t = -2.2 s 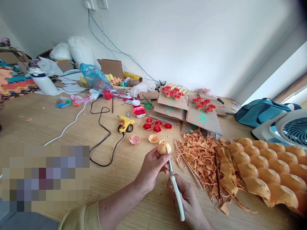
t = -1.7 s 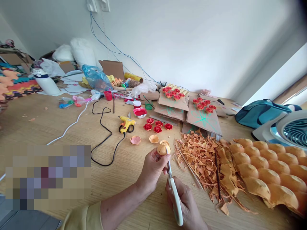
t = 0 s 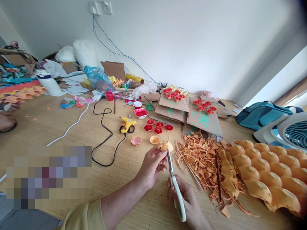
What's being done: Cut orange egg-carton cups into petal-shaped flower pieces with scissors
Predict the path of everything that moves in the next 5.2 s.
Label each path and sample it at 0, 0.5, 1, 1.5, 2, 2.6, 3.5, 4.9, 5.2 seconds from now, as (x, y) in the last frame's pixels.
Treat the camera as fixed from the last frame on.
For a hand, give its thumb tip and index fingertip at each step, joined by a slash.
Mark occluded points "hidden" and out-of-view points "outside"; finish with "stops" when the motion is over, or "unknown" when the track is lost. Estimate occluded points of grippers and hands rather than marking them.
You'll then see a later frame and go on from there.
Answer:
orange egg-carton cup with petal slits: (166, 146) (165, 147) (166, 148) (166, 148) (165, 149) (160, 142) (159, 142) (165, 148) (165, 148)
left hand: (169, 152)/(165, 153) (170, 153)/(167, 154) (170, 154)/(167, 154) (174, 156)/(169, 155) (173, 157)/(168, 157) (165, 147)/(163, 146) (157, 145)/(156, 141) (169, 154)/(167, 155) (170, 155)/(168, 154)

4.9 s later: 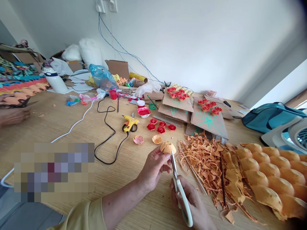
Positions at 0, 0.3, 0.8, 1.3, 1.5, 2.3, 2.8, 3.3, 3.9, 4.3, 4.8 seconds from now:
left hand: (172, 155)/(171, 155) (173, 156)/(171, 155) (173, 157)/(172, 157) (174, 156)/(172, 156) (173, 156)/(171, 156) (173, 157)/(171, 156) (173, 156)/(171, 156) (178, 158)/(173, 156) (172, 152)/(170, 152) (164, 151)/(166, 147) (170, 152)/(169, 153)

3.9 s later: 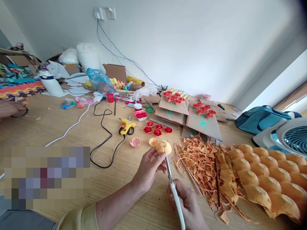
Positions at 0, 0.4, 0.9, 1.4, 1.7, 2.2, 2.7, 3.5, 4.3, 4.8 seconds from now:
white-handled scissors: (172, 183) (173, 182) (174, 182) (173, 183) (174, 183) (174, 182) (174, 182) (173, 182) (190, 170) (183, 171)
left hand: (167, 154)/(166, 154) (159, 153)/(162, 149) (165, 154)/(165, 155) (166, 153)/(165, 156) (168, 155)/(167, 158) (168, 156)/(168, 157) (169, 156)/(169, 156) (167, 152)/(163, 152) (161, 158)/(161, 161) (163, 155)/(164, 152)
right hand: (169, 195)/(171, 201) (172, 191)/(170, 198) (171, 192)/(171, 198) (171, 191)/(172, 198) (172, 192)/(170, 197) (172, 191)/(171, 198) (171, 190)/(170, 199) (172, 189)/(172, 197) (188, 176)/(182, 176) (182, 179)/(181, 185)

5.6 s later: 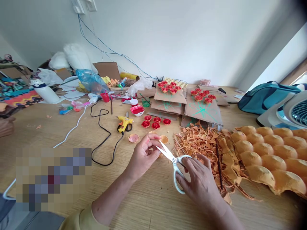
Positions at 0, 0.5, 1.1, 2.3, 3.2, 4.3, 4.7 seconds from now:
white-handled scissors: (175, 162) (176, 162) (177, 163) (177, 163) (178, 163) (179, 164) (179, 167)
left hand: (161, 149)/(160, 140) (161, 150)/(158, 142) (161, 149)/(154, 143) (156, 147)/(157, 146) (159, 155)/(168, 156) (159, 155)/(166, 157) (166, 160)/(168, 158)
right hand: (178, 171)/(182, 171) (178, 171)/(182, 169) (178, 172)/(183, 174) (178, 174)/(183, 177) (179, 173)/(184, 179) (180, 175)/(187, 184) (180, 176)/(187, 186)

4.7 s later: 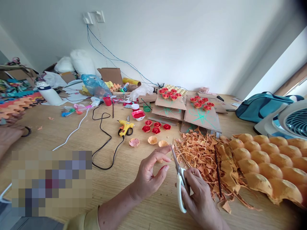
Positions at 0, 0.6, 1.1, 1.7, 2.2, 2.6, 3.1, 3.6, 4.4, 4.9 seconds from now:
white-handled scissors: (179, 172) (190, 166) (188, 165) (187, 165) (178, 166) stops
orange egg-carton cup with petal slits: (163, 143) (163, 143) (163, 143) (175, 151) (164, 147) (165, 149) (162, 148) (165, 148) stops
small orange egg-carton cup: (160, 160) (161, 158) (155, 154) hidden hidden hidden hidden hidden hidden hidden
left hand: (166, 165)/(169, 163) (164, 161)/(164, 156) (158, 156)/(157, 154) (170, 149)/(168, 151) (164, 148)/(163, 148) (167, 151)/(164, 151) (162, 145)/(162, 146) (165, 148)/(164, 148) (166, 150)/(163, 152) (166, 151)/(164, 150)
right hand: (180, 182)/(187, 192) (188, 174)/(184, 171) (186, 173)/(185, 178) (185, 174)/(187, 183) (178, 175)/(183, 182) (177, 175)/(182, 179) stops

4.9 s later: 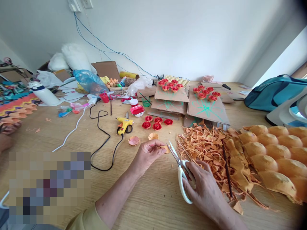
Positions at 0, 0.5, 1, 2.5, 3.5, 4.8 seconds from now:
orange egg-carton cup with petal slits: (165, 149) (170, 155) (172, 151) (169, 155) hidden hidden
left hand: (168, 150)/(166, 149) (171, 153)/(171, 153) (161, 146)/(164, 142) (170, 152)/(171, 154) (175, 158)/(177, 159) (175, 161)/(177, 163)
right hand: (181, 177)/(187, 180) (182, 179)/(187, 180) (185, 174)/(190, 181) (181, 179)/(185, 181) (182, 183)/(188, 179) (182, 185)/(189, 183)

